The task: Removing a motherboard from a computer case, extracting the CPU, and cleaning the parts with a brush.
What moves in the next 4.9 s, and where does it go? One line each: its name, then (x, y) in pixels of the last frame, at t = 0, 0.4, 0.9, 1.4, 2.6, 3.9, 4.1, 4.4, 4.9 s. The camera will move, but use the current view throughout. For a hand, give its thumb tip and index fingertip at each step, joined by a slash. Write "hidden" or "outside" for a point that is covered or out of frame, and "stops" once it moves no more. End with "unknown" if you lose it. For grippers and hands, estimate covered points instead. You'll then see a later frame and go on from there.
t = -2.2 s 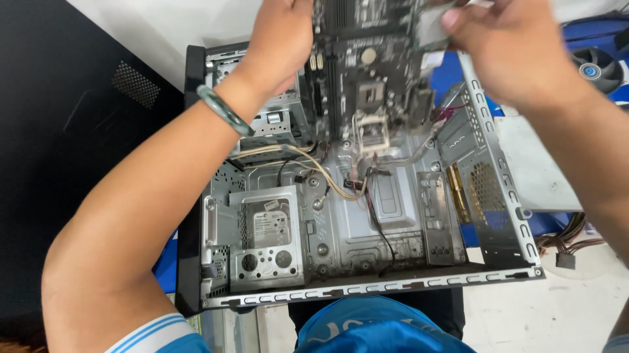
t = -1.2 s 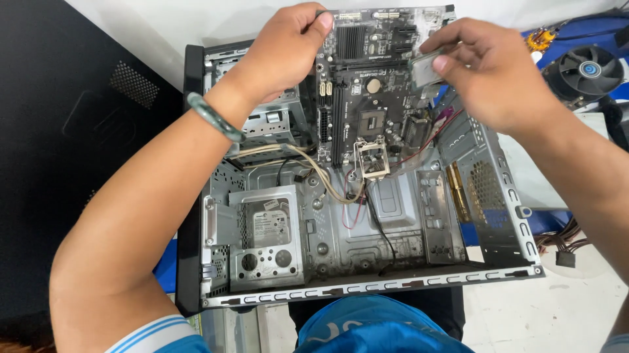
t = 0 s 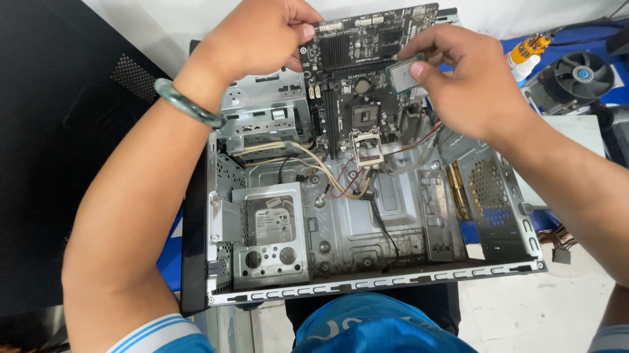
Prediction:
square CPU chip: (404, 76) (420, 78) (389, 111) (379, 112) (396, 103) (508, 158) (531, 169) (553, 187) (548, 186)
wooden paintbrush with red tip: hidden hidden hidden hidden hidden hidden (509, 216) (509, 216) (488, 212)
left hand: (308, 29)/(323, 30) (309, 29)/(315, 11) (375, 123)/(381, 99) (363, 113)/(361, 111) (374, 119)/(399, 61) (496, 184)/(521, 141) (518, 192)/(546, 149) (542, 209)/(568, 167) (530, 209)/(564, 169)
right hand: (417, 68)/(405, 60) (434, 67)/(423, 61) (405, 111)/(400, 99) (394, 118)/(388, 102) (407, 103)/(401, 84) (624, 163)/(625, 155) outside outside (493, 246)/(487, 217)

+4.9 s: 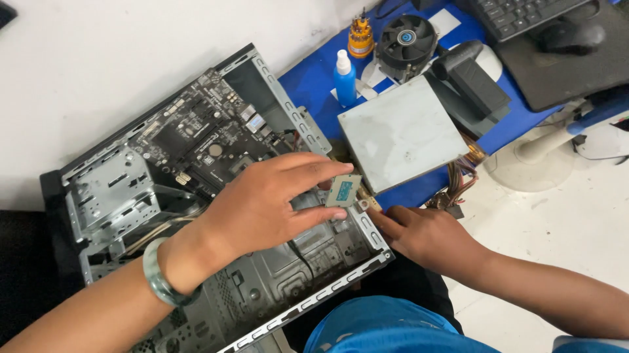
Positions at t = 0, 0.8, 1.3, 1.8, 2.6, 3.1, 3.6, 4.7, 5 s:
square CPU chip: (344, 190) (194, 203) (203, 190) (196, 182) (187, 170) (182, 169) (187, 174) stops
wooden paintbrush with red tip: (370, 203) (361, 160) (365, 84) (219, 182) (221, 154) (234, 129) (238, 148) (239, 193) (219, 198)
left hand: (337, 217)/(352, 168) (199, 222)/(198, 181) (204, 212)/(204, 171) (192, 192)/(181, 163) (197, 186)/(188, 163) (193, 187)/(182, 165) (200, 190)/(190, 170) (196, 189)/(180, 168) (194, 189)/(187, 171)
right hand: (393, 229)/(371, 208) (360, 161)/(369, 141) (416, 95)/(408, 79) (240, 189)/(239, 172) (232, 158)/(231, 149) (241, 132)/(242, 129) (244, 143)/(243, 137) (282, 195)/(244, 201) (260, 190)/(231, 202)

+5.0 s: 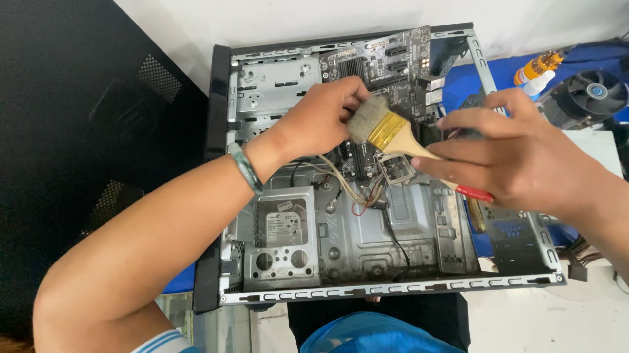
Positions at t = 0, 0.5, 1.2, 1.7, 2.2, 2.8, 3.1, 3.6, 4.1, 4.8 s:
square CPU chip: (368, 114) (368, 120) (361, 114) (362, 114) (367, 113) (364, 85) (360, 85) (338, 70) (338, 74) (339, 79)
wooden paintbrush with red tip: (413, 149) (421, 159) (407, 149) (407, 150) (466, 102) (416, 148) (419, 138) (388, 139) (401, 126) (421, 123)
left hand: (358, 131)/(367, 111) (358, 136)/(371, 115) (349, 127)/(369, 105) (344, 127)/(370, 107) (365, 133)/(369, 103) (366, 107)/(362, 73) (359, 105)/(357, 72) (349, 86)/(328, 65) (349, 89)/(325, 67) (348, 92)/(326, 71)
right hand: (455, 162)/(429, 159) (459, 175)/(428, 166) (457, 180)/(418, 174) (453, 180)/(423, 175) (481, 104)/(468, 92) (462, 170)/(424, 164) (455, 173)/(430, 164) (418, 169)/(400, 169) (429, 159)/(413, 151) (431, 137)/(429, 137)

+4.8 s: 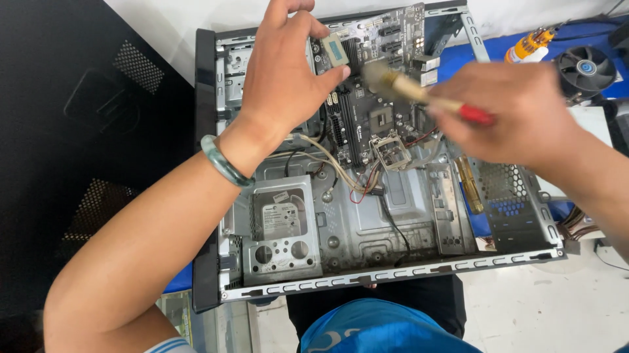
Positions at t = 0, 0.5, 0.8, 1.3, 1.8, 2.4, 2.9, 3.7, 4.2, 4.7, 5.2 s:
square CPU chip: (335, 51) (335, 49) (337, 53) (334, 55) (333, 53) (332, 51) (320, 38) (316, 45) (324, 58) (335, 68) (326, 62)
wooden paintbrush with red tip: (423, 95) (429, 86) (424, 94) (404, 106) (406, 81) (431, 140) (430, 109) (427, 55) (402, 148) (398, 147) (397, 69)
left hand: (345, 66)/(321, 43) (345, 66)/(320, 40) (344, 70)/(319, 44) (342, 71)/(318, 46) (342, 72)/(318, 46) (344, 69)/(320, 44) (331, 54)/(305, 28) (334, 57)/(308, 34) (341, 67)/(317, 38) (349, 76)/(332, 47) (344, 66)/(324, 35)
right hand: (433, 110)/(431, 110) (443, 90)/(444, 95) (435, 84)/(435, 94) (425, 117)/(435, 131) (428, 114)/(420, 113) (468, 157)/(449, 161) outside/(457, 15) (453, 64)/(441, 61) (435, 166)/(426, 173) (429, 165)/(410, 169) (432, 107)/(412, 89)

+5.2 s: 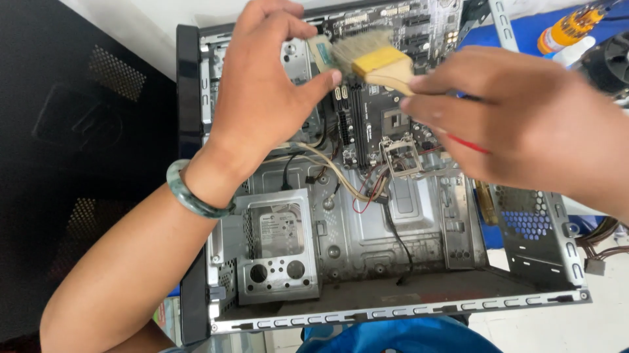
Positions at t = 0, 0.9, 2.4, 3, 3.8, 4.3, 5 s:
black motherboard: (388, 93) (388, 93) (388, 93) (388, 93) (390, 84) (398, 65) (402, 120)
square CPU chip: (323, 55) (348, 169) (583, 168) stops
wooden paintbrush with red tip: (398, 78) (470, 45) outside outside (542, 116) (551, 111) (560, 164)
left hand: (337, 72)/(311, 38) (357, 197)/(361, 167) (389, 136)/(385, 102) (374, 122)/(348, 88) (367, 106)/(331, 113) (356, 93)/(341, 155) (380, 154)/(333, 208)
right hand: (438, 124)/(414, 104) outside/(508, 3) (626, 163)/(626, 168) (602, 130)/(617, 140) (455, 65)/(479, 101) (465, 44)/(498, 61) (465, 99)/(500, 143)

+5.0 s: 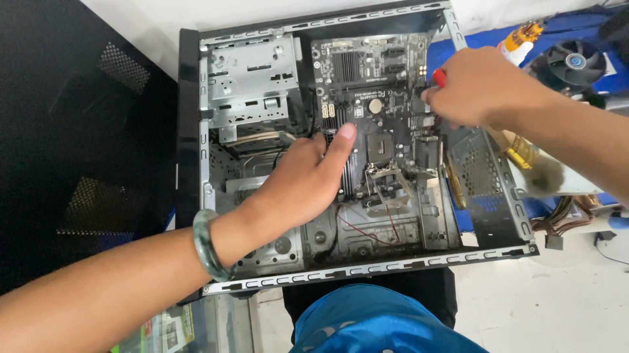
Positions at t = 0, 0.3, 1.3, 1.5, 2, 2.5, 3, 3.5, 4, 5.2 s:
black motherboard: (377, 113) (371, 128) (376, 129) (372, 133) (373, 130) (370, 127) (364, 61) (357, 30) (379, 35) (375, 148)
wooden paintbrush with red tip: (506, 140) (509, 153) (464, 59) (486, 109) (427, 109) (441, 91) (504, 32) hidden hidden (464, 55)
left hand: (353, 125)/(315, 176) (346, 132)/(326, 153) (355, 166)/(333, 144) (330, 164)/(316, 148) (307, 176)/(320, 145) (303, 188)/(315, 167) (273, 140)/(282, 123) (248, 40)/(257, 18) (246, 50)/(258, 27) (312, 227)/(312, 211)
right hand: (427, 90)/(457, 125) (423, 116)/(446, 132) (468, 78)/(472, 43) (500, 83)/(484, 81) (411, 91)/(406, 96) (410, 74)/(411, 80) outside/(484, 14) unknown

